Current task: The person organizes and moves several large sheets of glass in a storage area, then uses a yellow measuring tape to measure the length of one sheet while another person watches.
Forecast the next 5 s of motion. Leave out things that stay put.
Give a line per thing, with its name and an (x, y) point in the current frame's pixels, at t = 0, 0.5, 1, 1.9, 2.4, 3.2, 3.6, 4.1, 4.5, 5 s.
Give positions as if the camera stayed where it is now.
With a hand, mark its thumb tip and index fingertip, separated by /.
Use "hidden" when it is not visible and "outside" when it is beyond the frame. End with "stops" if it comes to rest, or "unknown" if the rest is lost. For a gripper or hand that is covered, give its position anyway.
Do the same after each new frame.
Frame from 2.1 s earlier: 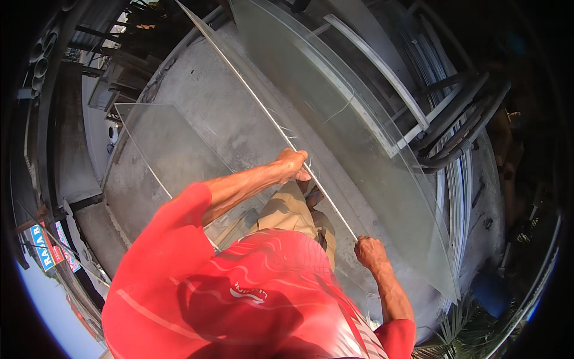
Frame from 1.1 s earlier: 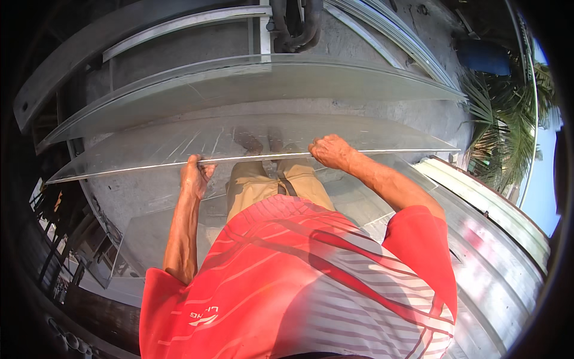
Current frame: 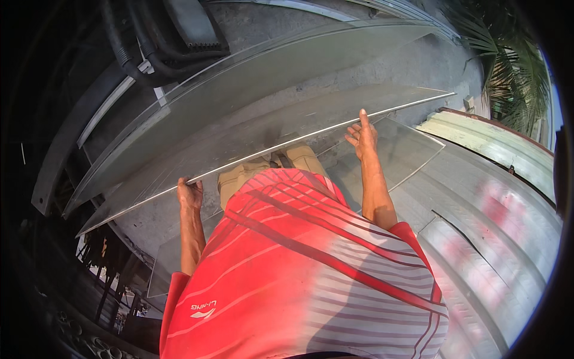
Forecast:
large clear glass sheet: (265, 130) (244, 155) (258, 150) (254, 140) (246, 131) (241, 93) (242, 90) (250, 76) (241, 87) (213, 114)
left hand: (185, 176)/(189, 176) (234, 168)/(242, 166) (233, 176)/(240, 173) (227, 173)/(235, 168) (218, 164)/(228, 162) (190, 126)/(185, 116) (195, 108)/(186, 85) (193, 100)/(185, 85) (189, 102)/(181, 95) (196, 94)/(189, 84)
right hand: (364, 111)/(364, 121) (370, 122)/(366, 123) (365, 126)/(362, 124) (362, 112)/(357, 111) (356, 99)/(352, 99) (337, 49)/(335, 51) (336, 41)/(332, 48) (335, 40)/(332, 48) (328, 127)/(324, 131) (308, 85)/(307, 81)

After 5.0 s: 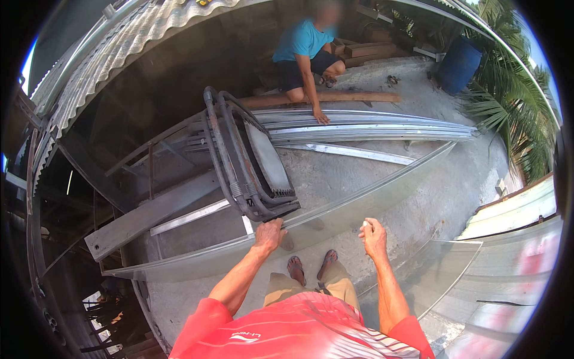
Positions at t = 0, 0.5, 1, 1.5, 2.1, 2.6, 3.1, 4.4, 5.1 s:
yellow tape measure: (203, 2) (203, 2) (203, 2) (203, 2) (205, 4) (207, 6) hidden (414, 260) (466, 200)
left hand: (284, 233)/(278, 225) (281, 235)/(276, 228) (236, 291)/(222, 299) (242, 342)/(243, 343) (260, 322)/(261, 320) (288, 316)/(290, 316) (264, 296)/(265, 296) (337, 240)/(329, 237) (466, 183)/(461, 186)
right hand: (369, 226)/(367, 223) (382, 298)/(386, 298) (371, 217)/(373, 218) (330, 235)/(336, 235) (196, 60)/(199, 52) outside outside (424, 249)/(415, 252) (468, 193)/(468, 190)

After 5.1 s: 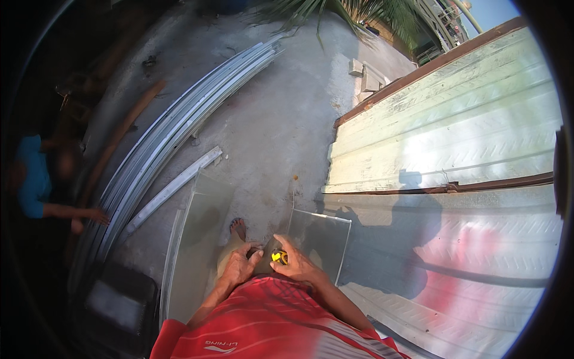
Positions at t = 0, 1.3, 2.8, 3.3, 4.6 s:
yellow tape measure: (280, 258) (306, 133) (274, 174) (289, 111) (270, 151)
left hand: (261, 253)/(259, 248) (283, 150)/(277, 156) (263, 205)/(267, 212) (239, 294)/(243, 292) (244, 237)/(247, 220)
right hand: (273, 267)/(277, 239) (307, 126)/(307, 131) (279, 176)/(269, 180) (290, 113)/(288, 114) (270, 161)/(267, 155)

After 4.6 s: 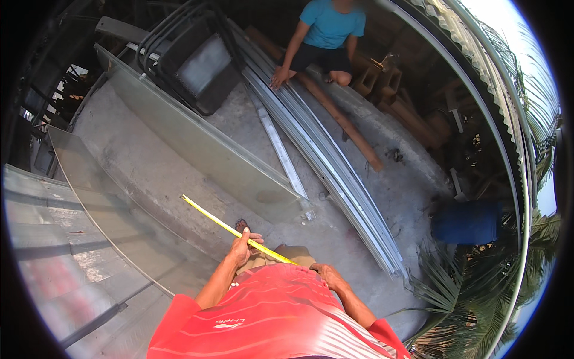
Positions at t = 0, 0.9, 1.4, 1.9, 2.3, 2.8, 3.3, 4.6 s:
yellow tape measure: (317, 271) (344, 280) (301, 299) (352, 272) (348, 253) (346, 271) (346, 287) (341, 291)
left hand: (246, 228)/(259, 236) (255, 265)/(263, 263) (276, 291)/(284, 288) (282, 268)/(287, 267) (280, 259)/(284, 258) (283, 273)/(289, 273) (278, 295)/(284, 294) (276, 313)/(275, 314)
right hand: (309, 270)/(313, 268) (338, 285)/(340, 284) (288, 300)/(291, 304) (342, 281)/(346, 282) (340, 262)/(343, 260) (340, 272)/(343, 270) (343, 291)/(345, 288) (336, 296)/(339, 293)

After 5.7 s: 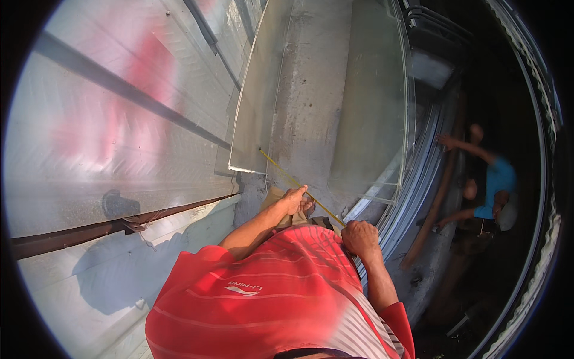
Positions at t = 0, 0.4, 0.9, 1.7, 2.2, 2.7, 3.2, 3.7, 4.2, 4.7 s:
yellow tape measure: (352, 233) (364, 185) (330, 118) (259, 97) (237, 107) (209, 115) (195, 124) (189, 132) (192, 139) (185, 138)
left hand: (305, 186)/(308, 193) (316, 173)/(319, 176) (293, 141)/(298, 140) (258, 124)/(258, 123) (246, 129)/(245, 126) (270, 151)/(270, 143) (344, 129)/(340, 125) (345, 113)/(342, 110) (350, 93)/(346, 92) (363, 90)/(359, 89)
right hand: (348, 230)/(353, 233) (355, 182)/(362, 182) (311, 117)/(314, 116) (259, 106)/(259, 103) (241, 118)/(239, 113) (210, 129)/(207, 127) (201, 137)/(193, 137) (198, 146)/(190, 146) (197, 149)/(192, 151) (194, 150)/(185, 153)

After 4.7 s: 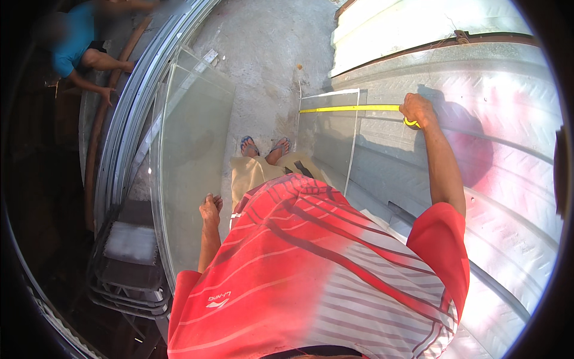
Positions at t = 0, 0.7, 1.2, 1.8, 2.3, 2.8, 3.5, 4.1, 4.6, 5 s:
yellow tape measure: (412, 118) (417, 118) (417, 121) (415, 130) (412, 134) (412, 138) (412, 136) (413, 126) (416, 127) (412, 140)
right hand: (404, 106)/(410, 106) (410, 108)/(416, 108) (411, 110)/(417, 109) (407, 117)/(415, 114) (405, 123)/(413, 119) (404, 126)/(411, 125) (405, 120)/(412, 118) (407, 112)/(414, 111) (409, 113)/(416, 113) (401, 126)/(408, 125)

